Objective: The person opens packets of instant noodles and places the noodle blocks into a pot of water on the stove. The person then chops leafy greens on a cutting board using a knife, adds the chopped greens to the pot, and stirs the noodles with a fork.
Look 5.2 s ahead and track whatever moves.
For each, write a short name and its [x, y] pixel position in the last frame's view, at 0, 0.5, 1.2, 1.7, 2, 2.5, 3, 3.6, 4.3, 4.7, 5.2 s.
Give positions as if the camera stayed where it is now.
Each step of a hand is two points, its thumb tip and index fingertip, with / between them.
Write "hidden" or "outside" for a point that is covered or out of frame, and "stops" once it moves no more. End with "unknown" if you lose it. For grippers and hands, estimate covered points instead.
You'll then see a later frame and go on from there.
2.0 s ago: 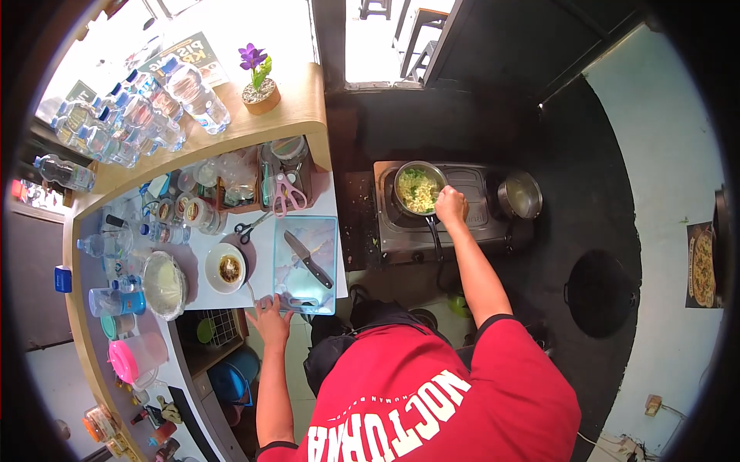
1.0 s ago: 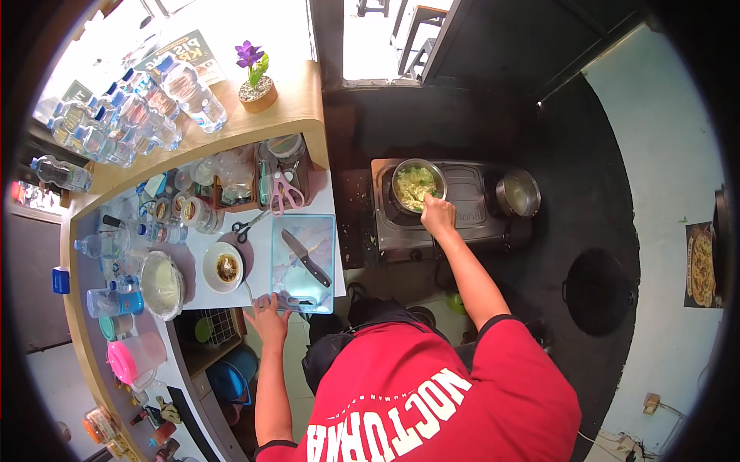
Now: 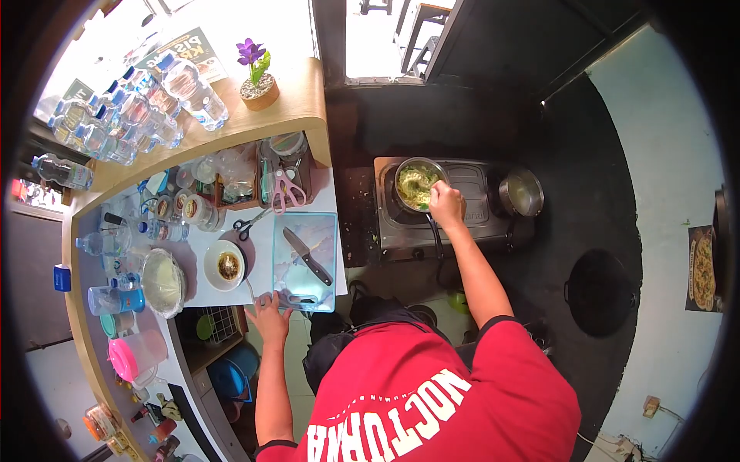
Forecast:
metal fork: [427, 188] [436, 199] [431, 189] [443, 191] [433, 190] [426, 194] [428, 186] [451, 189] [455, 210] [448, 197] [428, 189]
right hand: [433, 191]/[434, 192] [445, 197]/[444, 196] [439, 190]/[441, 191] [454, 188]/[455, 189] [440, 191]/[441, 193] [434, 198]/[436, 198] [434, 193]/[435, 194] [456, 192]/[456, 189] [465, 219]/[469, 218] [453, 195]/[455, 196] [435, 189]/[438, 194]

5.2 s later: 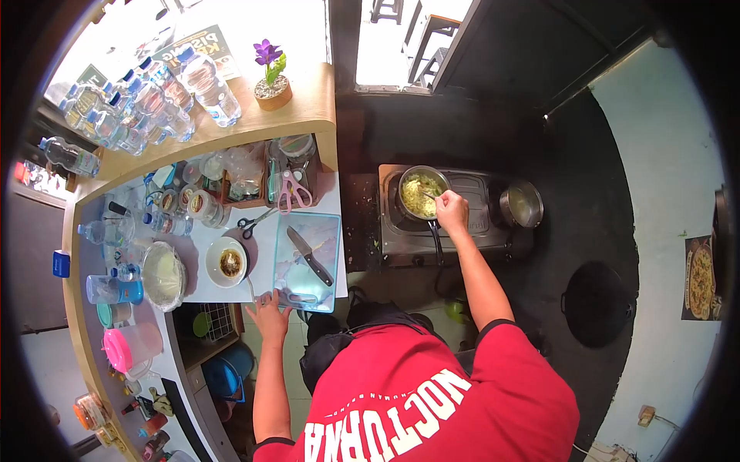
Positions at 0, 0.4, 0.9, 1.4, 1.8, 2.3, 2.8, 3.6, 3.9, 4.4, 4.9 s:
metal fork: [431, 196] [439, 203] [451, 200] [437, 208] [446, 209] [451, 196] [436, 201] [438, 201] [451, 198] [443, 210] [453, 203]
left hand: [289, 310]/[275, 290] [289, 310]/[274, 290] [290, 310]/[275, 290] [290, 310]/[275, 290] [290, 310]/[274, 290] [290, 311]/[275, 291] [290, 311]/[275, 291] [289, 310]/[275, 291] [289, 310]/[275, 290] [287, 284]/[280, 257] [283, 285]/[281, 261]
right hand: [438, 197]/[441, 201] [443, 206]/[446, 208] [456, 200]/[459, 200] [443, 208]/[442, 212] [453, 211]/[454, 215] [461, 198]/[463, 200] [442, 204]/[447, 205] [445, 202]/[447, 204] [457, 195]/[460, 199] [449, 210]/[450, 210] [458, 201]/[463, 204]

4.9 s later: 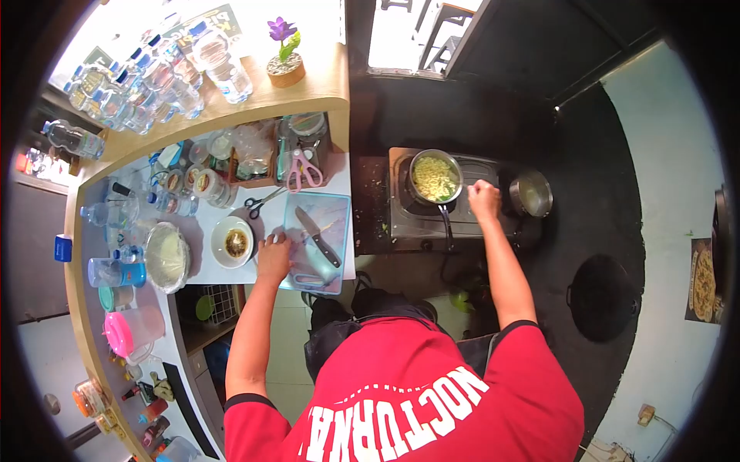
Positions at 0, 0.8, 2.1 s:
metal fork: [465, 187] [458, 173] [447, 190]
right hand: [469, 186]/[474, 189] [464, 172]/[468, 174] [455, 190]/[454, 194]

